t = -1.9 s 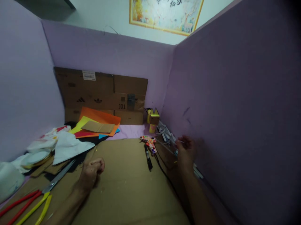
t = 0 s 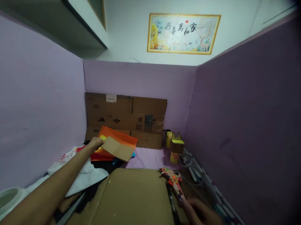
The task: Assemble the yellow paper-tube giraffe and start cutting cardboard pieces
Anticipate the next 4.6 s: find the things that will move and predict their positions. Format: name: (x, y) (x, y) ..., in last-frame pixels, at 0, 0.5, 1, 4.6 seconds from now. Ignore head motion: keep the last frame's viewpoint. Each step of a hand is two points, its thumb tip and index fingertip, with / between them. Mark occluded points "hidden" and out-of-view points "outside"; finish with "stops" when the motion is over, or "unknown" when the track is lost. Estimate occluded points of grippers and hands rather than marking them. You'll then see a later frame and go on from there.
large creased cardboard piece: (118, 149) (145, 224) outside (145, 208)
left hand: (108, 134)/(108, 137) (119, 195)/(117, 193) (137, 216)/(134, 200) outside/(142, 211)

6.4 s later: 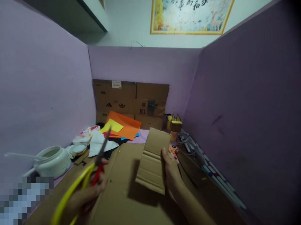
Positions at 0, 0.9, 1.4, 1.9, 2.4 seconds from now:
large creased cardboard piece: (153, 159) (143, 169) (145, 167) (146, 164) (147, 161)
red and yellow scissors: (97, 164) (122, 153) (118, 153) (115, 152) (123, 150)
left hand: (113, 168)/(111, 161) (133, 158)/(126, 152) (129, 158)/(123, 152) (126, 155)/(121, 154) (131, 152)/(129, 154)
right hand: (163, 148)/(158, 147) (143, 165)/(139, 166) unknown

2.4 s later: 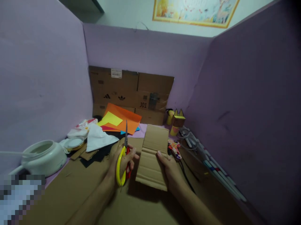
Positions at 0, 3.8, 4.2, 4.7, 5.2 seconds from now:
red and yellow scissors: (126, 145) (125, 158) stops
small cardboard rectangle: hidden (105, 144) (142, 160) (151, 164) (150, 166)
left hand: (136, 147)/(132, 148) (105, 150)/(100, 142) (141, 169)/(138, 155) (151, 173)/(145, 159) (148, 167)/(144, 162)
right hand: (157, 151)/(151, 154) (151, 157)/(149, 160) (155, 154)/(149, 154) (154, 158)/(150, 153) (154, 158)/(148, 152)

